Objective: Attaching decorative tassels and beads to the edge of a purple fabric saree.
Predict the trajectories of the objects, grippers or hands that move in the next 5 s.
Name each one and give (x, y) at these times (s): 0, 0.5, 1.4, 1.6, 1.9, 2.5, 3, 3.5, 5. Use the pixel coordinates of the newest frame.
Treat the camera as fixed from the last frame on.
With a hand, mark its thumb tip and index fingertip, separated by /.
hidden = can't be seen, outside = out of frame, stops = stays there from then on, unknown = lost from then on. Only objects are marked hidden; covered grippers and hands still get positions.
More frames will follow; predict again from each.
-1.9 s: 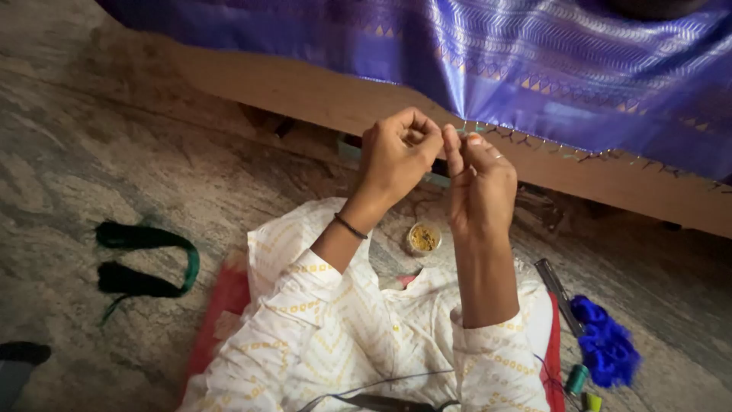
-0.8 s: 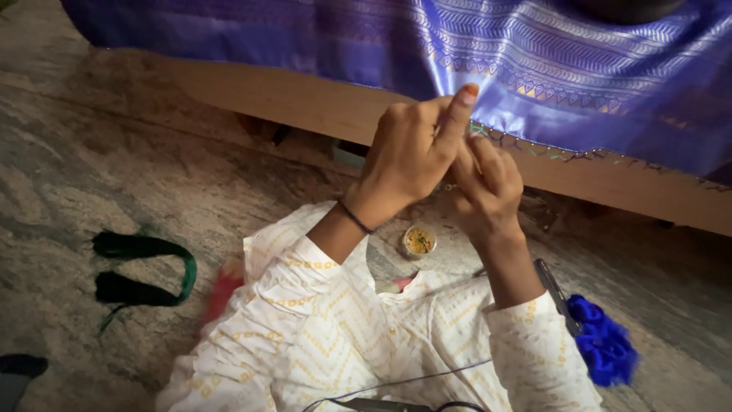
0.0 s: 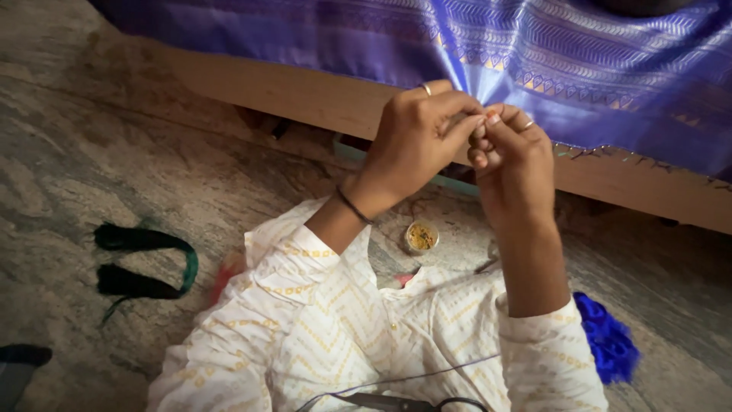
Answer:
teal thread strand: (473, 120) (471, 118) (431, 138) (408, 142) (411, 140) (459, 135) (475, 125) (454, 129) (435, 123)
purple silk saree: (486, 57) (485, 61) (472, 68) (471, 68) (466, 66) (470, 65) (477, 58) (474, 61) (478, 66)
left hand: (481, 118)/(477, 115) (470, 112)/(469, 108) (423, 140)/(422, 140) (421, 141)/(420, 138) (423, 138)/(423, 136) (427, 129)/(419, 124) (465, 120)/(466, 126) (447, 133)/(447, 136) (436, 129)/(437, 130)
right hand: (491, 112)/(489, 114) (473, 130)/(482, 121) (467, 141)/(474, 138) (433, 127)/(446, 114) (453, 128)/(455, 129) (483, 133)/(470, 134) (472, 132)/(482, 127) (465, 136)/(470, 128) outside

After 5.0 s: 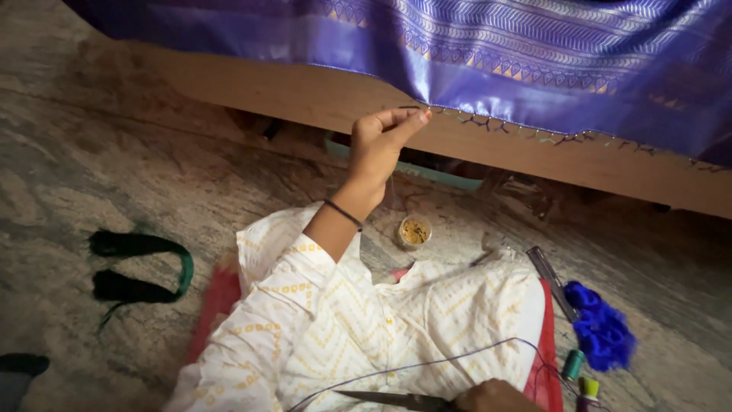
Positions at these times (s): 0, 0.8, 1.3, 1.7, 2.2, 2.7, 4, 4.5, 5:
black-handled scissors: (421, 402) (516, 187) (509, 184) (513, 196) (469, 318) (402, 369) (390, 389) stops
teal thread strand: (423, 110) (423, 121) (418, 120) (386, 188) (392, 179) (403, 186) (413, 197) (422, 195) (428, 188)
purple silk saree: (463, 51) (455, 58) (451, 61) (452, 64) (461, 62) stops
left hand: (424, 116)/(426, 118) (419, 126)/(424, 128) (417, 126)/(421, 130) (410, 126)/(412, 127) (429, 110)/(428, 117) (431, 107)/(439, 113) (453, 130)/(447, 129) (456, 125)/(452, 129) (457, 114)/(458, 119)
right hand: (470, 409)/(466, 405) (522, 246)/(552, 235) (516, 242)/(549, 233) (521, 254)/(552, 246) (481, 354)/(488, 334) outside/(430, 379) (437, 405)/(418, 397) (437, 411)/(423, 396) outside/(424, 397)

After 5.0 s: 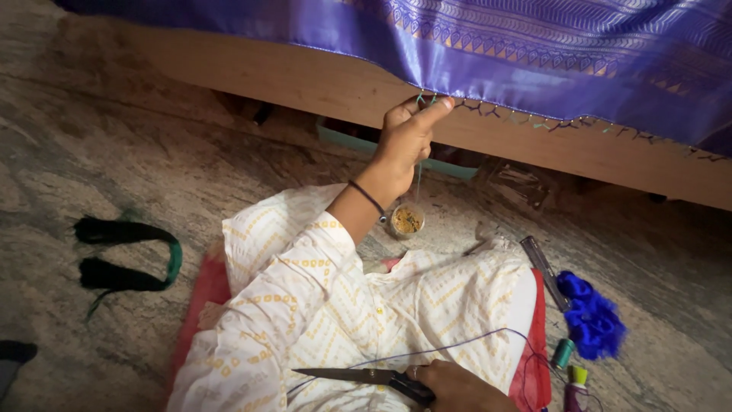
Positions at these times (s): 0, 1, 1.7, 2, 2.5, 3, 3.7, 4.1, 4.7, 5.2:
teal thread strand: (419, 179) (428, 178) (436, 168) (433, 170) (430, 174) (428, 175) hidden hidden hidden (445, 178)
left hand: (449, 103)/(450, 109) (464, 107)/(451, 119) (463, 105)/(444, 124) (467, 117)/(460, 125) (460, 111)/(446, 123) (464, 111)/(459, 122) (462, 107)/(455, 119) (469, 107)/(460, 121) (477, 107)/(473, 119) (476, 109)/(474, 117)

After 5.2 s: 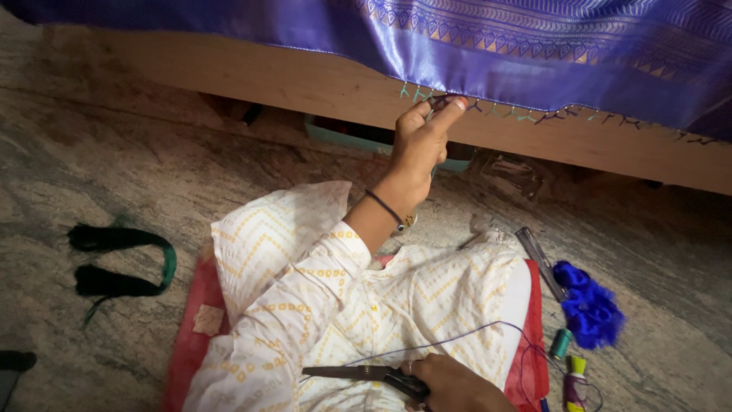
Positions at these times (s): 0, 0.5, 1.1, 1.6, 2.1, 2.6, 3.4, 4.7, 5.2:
left hand: (461, 103)/(460, 111) (471, 102)/(465, 112) (470, 109)/(470, 118) (468, 110)/(460, 121) (463, 108)/(461, 118) (464, 112)/(460, 119) (471, 111)/(449, 133) (479, 114)/(472, 121) (493, 113)/(474, 125)
right hand: (415, 410)/(405, 379) (415, 410)/(404, 381) (420, 402)/(403, 375) (414, 398)/(398, 383) (421, 385)/(397, 376) (418, 391)/(395, 377) (417, 396)/(396, 377) (414, 404)/(392, 379) (415, 403)/(396, 375)

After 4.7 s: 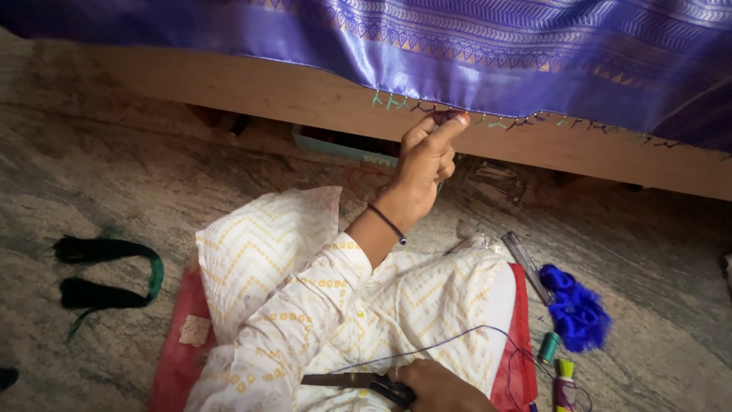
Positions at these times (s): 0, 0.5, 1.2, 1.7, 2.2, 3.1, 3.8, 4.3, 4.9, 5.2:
purple silk saree: (423, 51) (423, 53) (419, 45) (422, 46) (421, 49) (433, 47) (386, 41) stops
left hand: (464, 120)/(458, 126) (478, 119)/(460, 131) (475, 127)/(470, 140) (478, 138)/(467, 129) (484, 127)/(485, 134) (485, 124)/(486, 130) (495, 137)/(490, 142) (380, 155)/(376, 156) (376, 217)/(374, 212) (372, 217)/(370, 207)
right hand: (406, 410)/(384, 385) (407, 408)/(388, 381) (407, 393)/(387, 383) (408, 389)/(387, 382) (400, 399)/(382, 382) (396, 407)/(383, 383) (435, 316)/(434, 305) (478, 299)/(470, 293) (510, 294)/(513, 301) (459, 285)/(455, 281)

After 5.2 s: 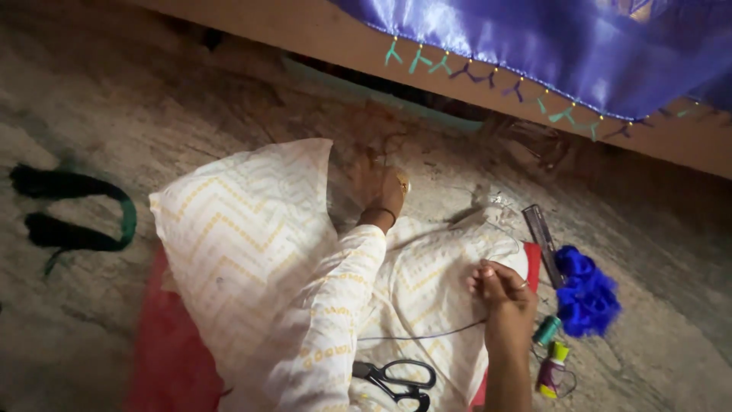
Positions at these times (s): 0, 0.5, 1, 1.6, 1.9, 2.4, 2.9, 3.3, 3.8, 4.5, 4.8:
teal thread strand: hidden hidden (442, 145) (455, 158) (463, 163) (454, 161) (452, 161) (468, 155) (474, 101) (313, 197) (266, 246)
left hand: (392, 173)/(390, 160) (386, 172)/(388, 159) (430, 138)/(442, 135) (436, 143)/(468, 144) (442, 147)/(471, 149) (435, 146)/(463, 149) (435, 151)/(460, 149) (457, 152)/(462, 144) (409, 68)/(416, 69) (189, 154)/(204, 146) (101, 213)/(95, 211)
right hand: (488, 271)/(484, 264) (475, 257)/(469, 249) (462, 202)/(459, 184) (460, 175)/(469, 168) (468, 180)/(473, 172) (461, 179)/(468, 169) (457, 176)/(465, 167) (477, 162)/(491, 138) (579, 118)/(578, 111) (422, 219)/(432, 215) (367, 269)/(366, 258)

